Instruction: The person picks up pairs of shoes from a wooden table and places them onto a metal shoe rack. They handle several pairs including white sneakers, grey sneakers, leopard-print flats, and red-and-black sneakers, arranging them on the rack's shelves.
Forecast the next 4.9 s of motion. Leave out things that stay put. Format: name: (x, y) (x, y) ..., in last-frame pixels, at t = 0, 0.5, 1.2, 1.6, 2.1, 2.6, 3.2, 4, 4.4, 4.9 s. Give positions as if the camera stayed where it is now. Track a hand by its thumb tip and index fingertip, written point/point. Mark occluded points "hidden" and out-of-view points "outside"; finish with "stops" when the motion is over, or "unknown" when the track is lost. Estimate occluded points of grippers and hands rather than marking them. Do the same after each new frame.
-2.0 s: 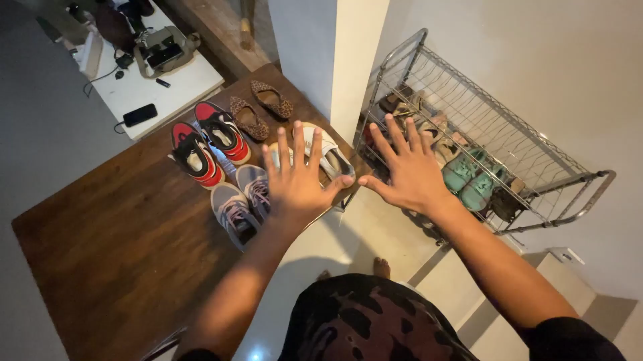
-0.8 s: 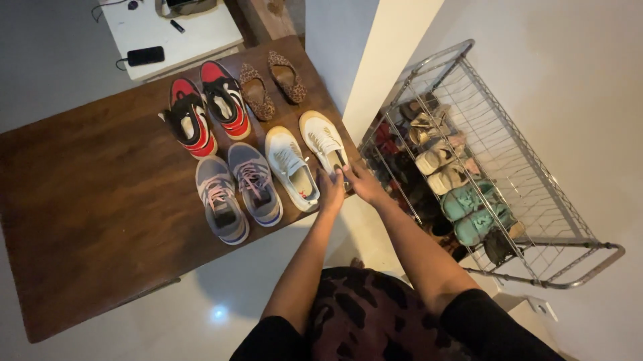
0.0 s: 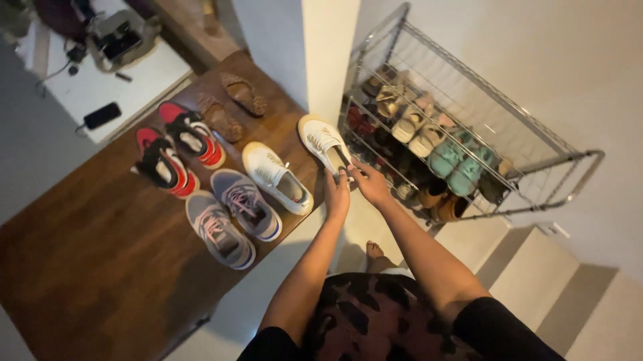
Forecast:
white sneaker: (325, 145) (432, 133) (556, 145) (560, 160) (558, 162) (557, 161) (548, 171) stops
left hand: (343, 171)/(329, 169) (431, 165)/(412, 156) (538, 168)/(522, 158) (538, 179)/(526, 168) (538, 179)/(529, 169) (543, 177)/(531, 172) (459, 153)/(441, 122) (286, 200)/(254, 190) (284, 193)/(269, 190) (285, 193)/(272, 194)
right hand: (348, 166)/(352, 160) (433, 167)/(436, 164) (545, 172)/(543, 175) (557, 182)/(551, 187) (548, 181)/(543, 189) (557, 182)/(560, 190) (466, 152)/(495, 132) (285, 197)/(294, 165) (283, 189)/(290, 171) (293, 187)/(292, 179)

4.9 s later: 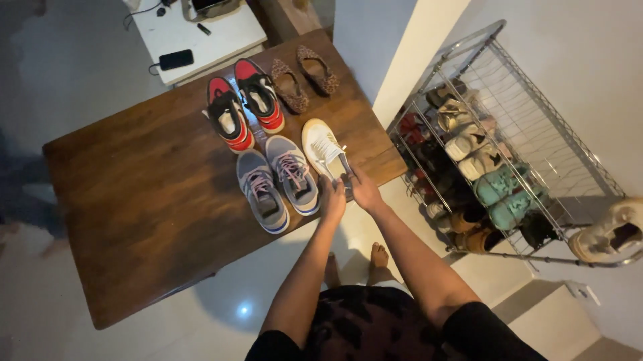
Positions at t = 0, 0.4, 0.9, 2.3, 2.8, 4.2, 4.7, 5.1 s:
white sneaker: (327, 152) (365, 146) (492, 148) (592, 195) (601, 193) (586, 197) stops
grey sneaker with pink laces: (292, 174) (292, 174) (292, 174) hidden hidden (295, 161) (299, 164) (334, 147)
left hand: (338, 176)/(323, 174) (376, 176)/(356, 170) (495, 182)/(473, 159) (614, 220)/(588, 197) (585, 201)/(567, 182) (308, 176)/(288, 174) (306, 181)/(292, 175) (340, 171)/(326, 158)
right hand: (351, 172)/(348, 165) (388, 177)/(385, 163) (495, 185)/(505, 170) (591, 219)/(595, 216) (598, 207)/(611, 205) (307, 177)/(317, 163) (310, 180)/(316, 170) (344, 167)/(351, 157)

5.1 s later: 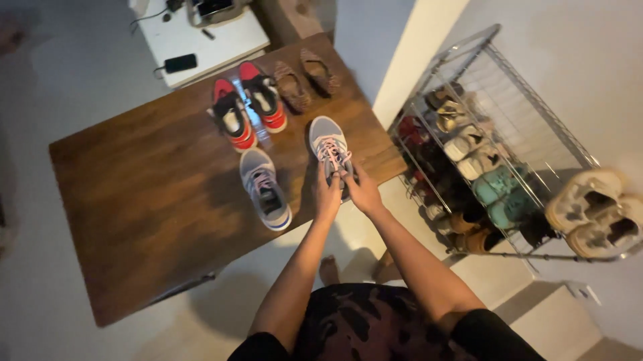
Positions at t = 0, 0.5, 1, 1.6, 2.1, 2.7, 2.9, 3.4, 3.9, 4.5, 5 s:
grey sneaker with pink laces: (331, 150) (442, 135) (544, 151) (555, 164) (555, 163) (556, 162) (553, 166) stops
grey sneaker with pink laces: (265, 189) (265, 189) (265, 189) (265, 189) (265, 189) (265, 189) (265, 189) (265, 189) (265, 189) (261, 185) (311, 165)
left hand: (336, 173)/(322, 161) (451, 158)/(436, 140) (548, 168)/(538, 147) (571, 170)/(559, 153) (576, 166)/(560, 151) (564, 161)/(546, 150) (535, 154)/(524, 140) (359, 157)/(339, 142) (272, 191)/(244, 184) (264, 198)/(253, 195) (310, 183)/(298, 175)
right hand: (339, 169)/(347, 159) (454, 155)/(463, 149) (562, 164)/(569, 168) (578, 164)/(577, 176) (579, 163)/(576, 175) (570, 165)/(584, 170) (549, 151)/(571, 149) (372, 156)/(387, 139) (274, 189)/(282, 164) (264, 192)/(273, 183) (318, 178)/(324, 167)

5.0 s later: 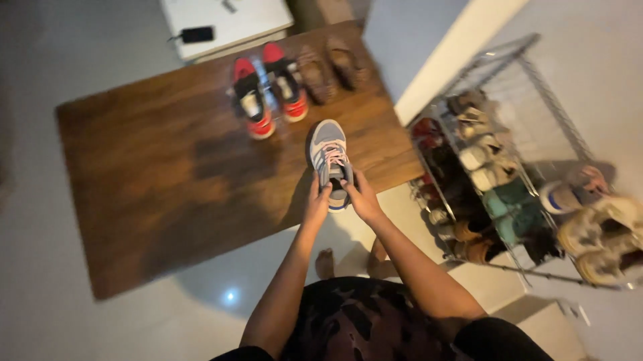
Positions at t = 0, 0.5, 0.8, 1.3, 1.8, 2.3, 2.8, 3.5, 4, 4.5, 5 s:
grey sneaker with pink laces: (332, 162) (444, 155) (501, 155) (552, 154) (562, 156) (558, 157) (551, 158) stops
left hand: (329, 181)/(316, 170) (439, 169)/(425, 154) (499, 164)/(486, 148) (550, 159)/(538, 144) (564, 155)/(551, 143) (562, 155)/(547, 145) (562, 146)/(539, 144) (382, 159)/(372, 147) (355, 119)/(340, 117) (355, 72)/(340, 79) (349, 72)/(336, 77)
right hand: (340, 178)/(345, 166) (456, 169)/(461, 164) (511, 165)/(516, 167) (572, 158)/(571, 168) (580, 158)/(580, 167) (568, 160)/(574, 170) (559, 157)/(567, 155) (398, 150)/(408, 142) (356, 116)/(367, 107) (357, 67)/(366, 66) (354, 67)/(358, 72)

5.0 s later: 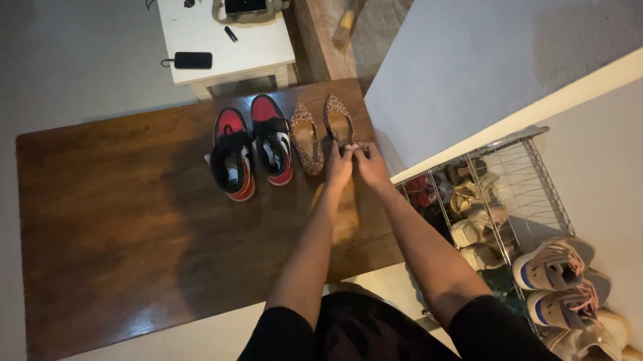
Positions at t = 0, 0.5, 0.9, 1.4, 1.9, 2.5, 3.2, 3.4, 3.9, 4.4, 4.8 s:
leopard-print flat: (340, 123) (341, 153) (360, 193) (443, 221) (530, 226) (551, 224) (541, 221) (537, 221) (544, 222) (536, 223) (536, 223)
left hand: (348, 143)/(335, 140) (351, 177)/(337, 171) (373, 220)/(354, 207) (446, 256)/(427, 234) (519, 248)/(505, 227) (548, 241)/(533, 223) (542, 240)/(535, 222) (537, 239)/(529, 223) (538, 242)/(523, 227) (502, 229)/(485, 208) (394, 212)/(378, 190)
right hand: (353, 144)/(357, 144) (354, 181)/(359, 178) (381, 225)/(382, 217) (450, 259)/(449, 251) (528, 255)/(530, 251) (547, 241)/(542, 235) (524, 237)/(525, 232) (513, 239)/(514, 236) (534, 249)/(537, 246) (502, 233)/(512, 230) (405, 211)/(421, 202)

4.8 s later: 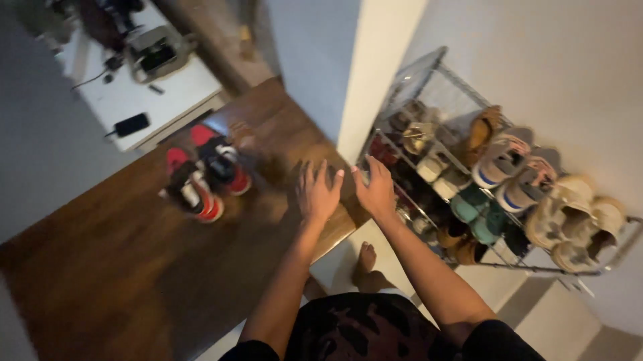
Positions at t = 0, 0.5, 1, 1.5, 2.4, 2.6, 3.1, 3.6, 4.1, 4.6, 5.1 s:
leopard-print flat: (248, 143) (248, 143) (241, 140) (246, 141) (344, 160) (359, 161) (437, 118) (467, 111) (468, 110) (475, 103) (468, 109)
left hand: (342, 172)/(324, 162) (270, 163)/(252, 163) (245, 145)/(239, 151) (254, 152)/(245, 153) (355, 184)/(343, 179) (377, 185)/(363, 179) (450, 139)/(430, 132) (462, 124)/(449, 118) (461, 116)/(452, 116) (469, 111)/(459, 109) (461, 124)/(454, 116)
right hand: (353, 168)/(366, 156) (273, 158)/(284, 144) (251, 145)/(264, 144) (258, 154)/(266, 151) (355, 181)/(361, 180) (380, 177)/(381, 172) (442, 147)/(443, 147) (458, 124)/(464, 134) (462, 112)/(464, 126) (470, 111)/(473, 122) (455, 131)/(459, 136)

